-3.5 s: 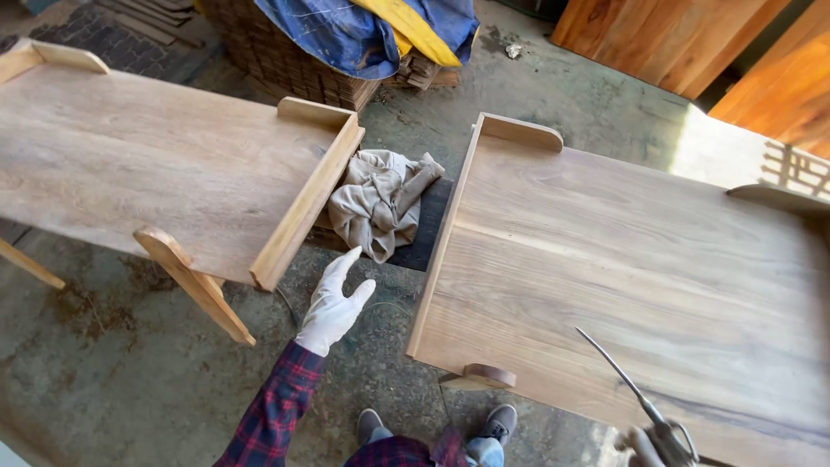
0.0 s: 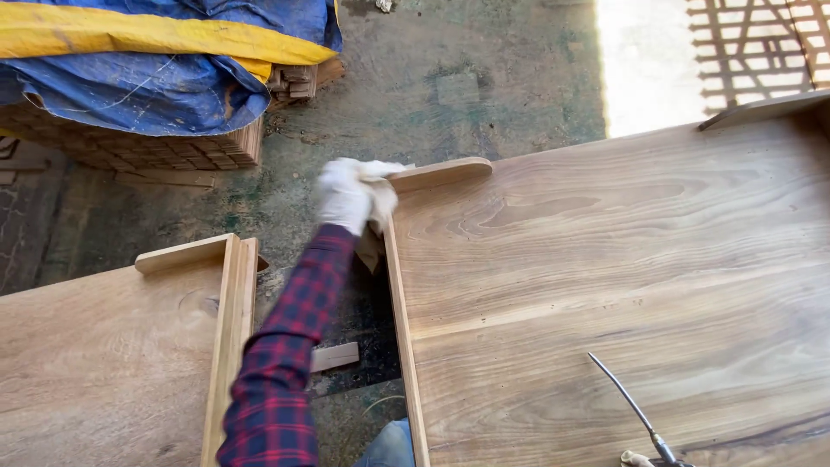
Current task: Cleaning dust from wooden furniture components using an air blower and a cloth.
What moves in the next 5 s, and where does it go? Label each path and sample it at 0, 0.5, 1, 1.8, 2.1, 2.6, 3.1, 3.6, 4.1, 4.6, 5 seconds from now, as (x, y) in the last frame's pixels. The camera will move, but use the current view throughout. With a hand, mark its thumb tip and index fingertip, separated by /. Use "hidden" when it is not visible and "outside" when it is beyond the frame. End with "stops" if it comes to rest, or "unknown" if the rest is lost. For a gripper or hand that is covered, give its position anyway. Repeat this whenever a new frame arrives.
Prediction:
beige cloth: (377, 208) (340, 252) (338, 320) (328, 348) stops
air blow gun with long nozzle and yellow hose: hidden (675, 465) (632, 448) (618, 445) outside outside outside outside (345, 438) (311, 312) outside
left hand: (355, 172)/(357, 170) (398, 203)/(396, 192) (326, 350)/(330, 344) (381, 440)/(363, 420) outside outside outside outside outside outside outside

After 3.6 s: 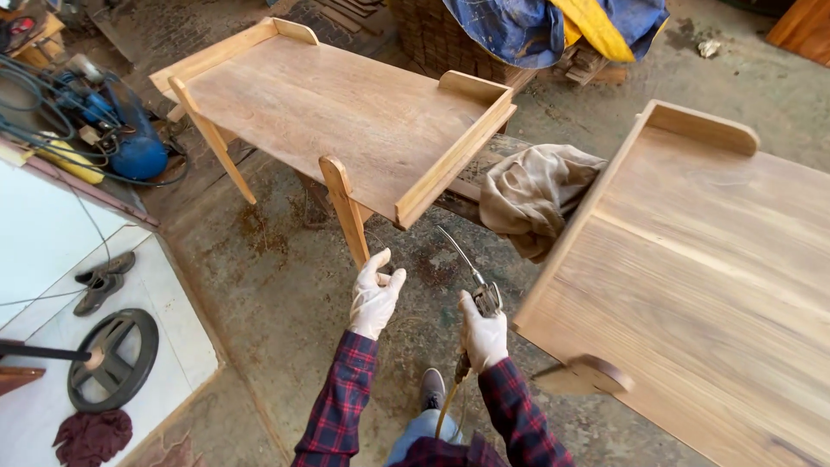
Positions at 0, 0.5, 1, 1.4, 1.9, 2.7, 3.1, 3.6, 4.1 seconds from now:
air blow gun with long nozzle and yellow hose: (485, 297) (509, 230) (526, 171) (482, 247) (485, 340) outside outside outside outside
left hand: (404, 272)/(387, 250) (422, 203)/(418, 187) (412, 203)/(409, 200) (407, 209)/(406, 198) (415, 264)/(417, 249) (569, 355)/(553, 316) (576, 362)/(561, 326) outside outside
right hand: (464, 295)/(467, 307) (486, 227)/(487, 238) (511, 168)/(508, 177) (462, 246)/(461, 259) (462, 339)/(467, 340) outside outside outside outside

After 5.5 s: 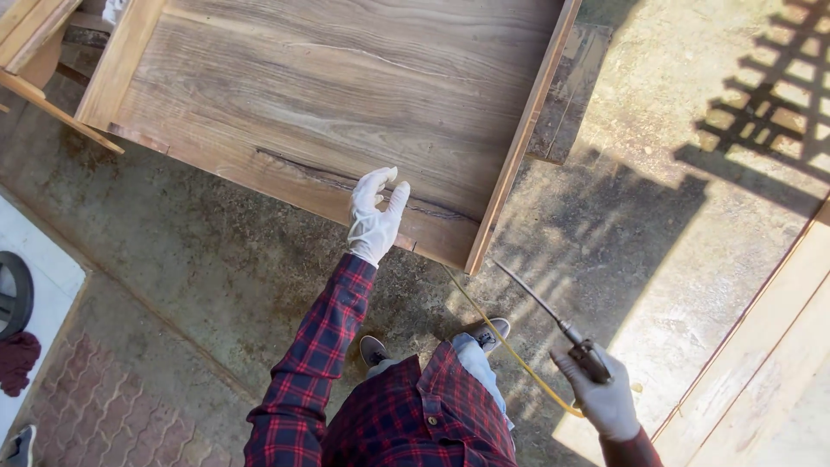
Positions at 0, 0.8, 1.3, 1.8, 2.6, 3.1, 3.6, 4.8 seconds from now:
air blow gun with long nozzle and yellow hose: (585, 357) (464, 323) (265, 256) (249, 211) (148, 64) (193, 38) outside (215, 8)
left hand: (406, 187)/(392, 171) (172, 304)/(170, 289) (118, 253)/(114, 232) (116, 184)/(117, 163) (174, 109)/(178, 85) (189, 101)/(201, 80) (146, 149)/(185, 129) (161, 143)/(190, 139)
right hand: (559, 355)/(563, 365) (451, 326)/(469, 350) (251, 259)/(268, 258) (236, 209)/(248, 224) (142, 57)/(148, 72) (189, 31)/(194, 41) outside/(219, 0) outside/(213, 8)

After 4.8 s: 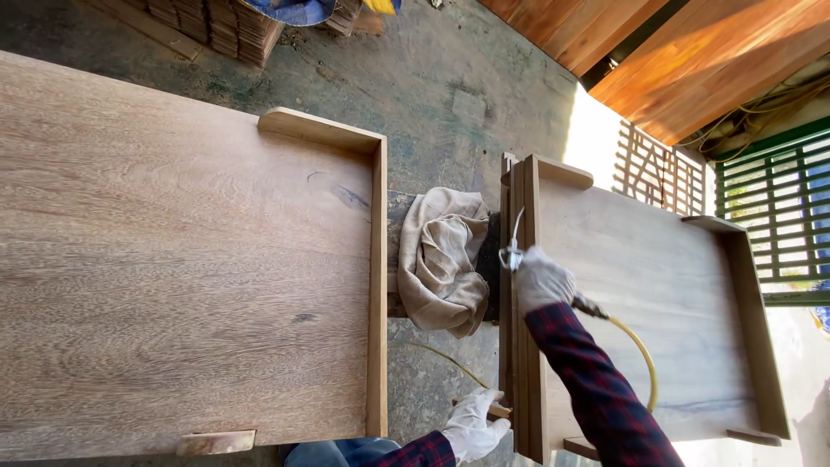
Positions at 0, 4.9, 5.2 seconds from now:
beige cloth: (442, 259) (424, 237) (422, 238)
air blow gun with long nozzle and yellow hose: (514, 257) hidden (577, 310)
left hand: (506, 422)/(499, 397) (496, 216)/(498, 228) (488, 189)/(492, 199)

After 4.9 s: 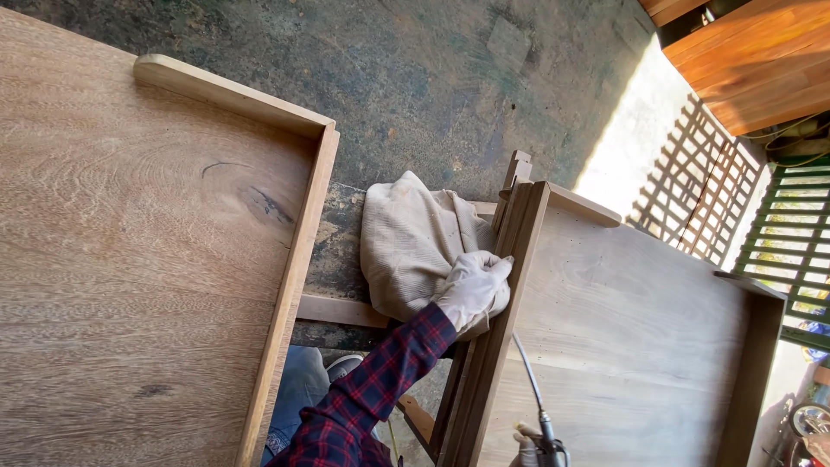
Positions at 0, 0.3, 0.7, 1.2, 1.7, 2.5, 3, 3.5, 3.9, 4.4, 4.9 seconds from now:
beige cloth: (415, 246) (411, 248) (405, 244) (413, 258) (410, 237) (426, 279) (426, 279) (426, 279) (426, 279) (426, 279) (396, 301)
air blow gun with long nozzle and yellow hose: hidden (573, 422) (584, 402) (573, 404) (587, 401) (539, 419) outside outside outside outside outside
left hand: (511, 259)/(510, 273) (513, 221)/(513, 235) (512, 214)/(512, 229) (491, 311)/(488, 317) (512, 237)/(516, 230) (454, 430)/(453, 392) outside outside outside (416, 415)/(421, 393) (393, 377)/(363, 365)

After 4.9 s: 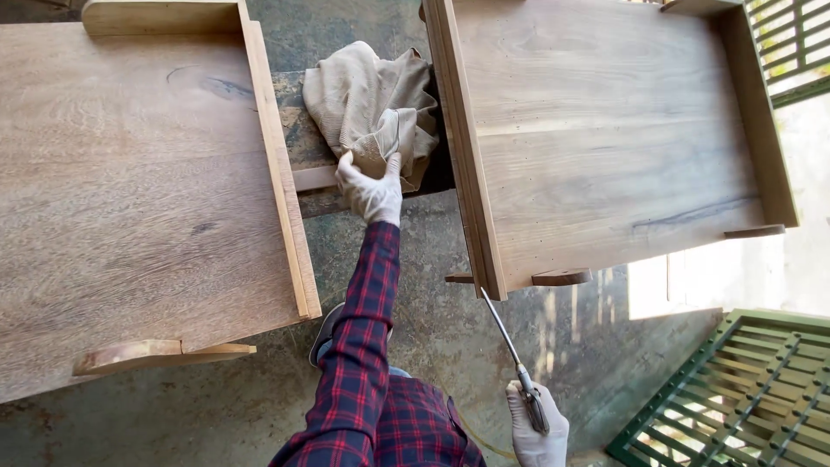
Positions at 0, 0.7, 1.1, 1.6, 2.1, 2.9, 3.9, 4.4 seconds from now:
beige cloth: (370, 110) (385, 130) (398, 169) (393, 157) (387, 158) (399, 163) (380, 110) (387, 117)
air blow gun with long nozzle and yellow hose: (530, 397) (545, 384) (547, 380) (507, 389) (513, 394) (511, 391) (519, 332) (483, 243)
left hand: (385, 157)/(357, 158) (448, 228)/(459, 219) (443, 266)/(453, 255) (454, 247)/(461, 240) (455, 265)/(465, 257) (466, 288)/(475, 283) (425, 106)/(415, 91) (407, 144)/(358, 139)
right hand: (512, 390)/(519, 385) (520, 378)/(525, 370) (522, 374)/(525, 366) (493, 381)/(511, 381) (498, 384)/(511, 381) (495, 382)/(508, 380) (502, 325)/(519, 322) (479, 252)/(496, 250)

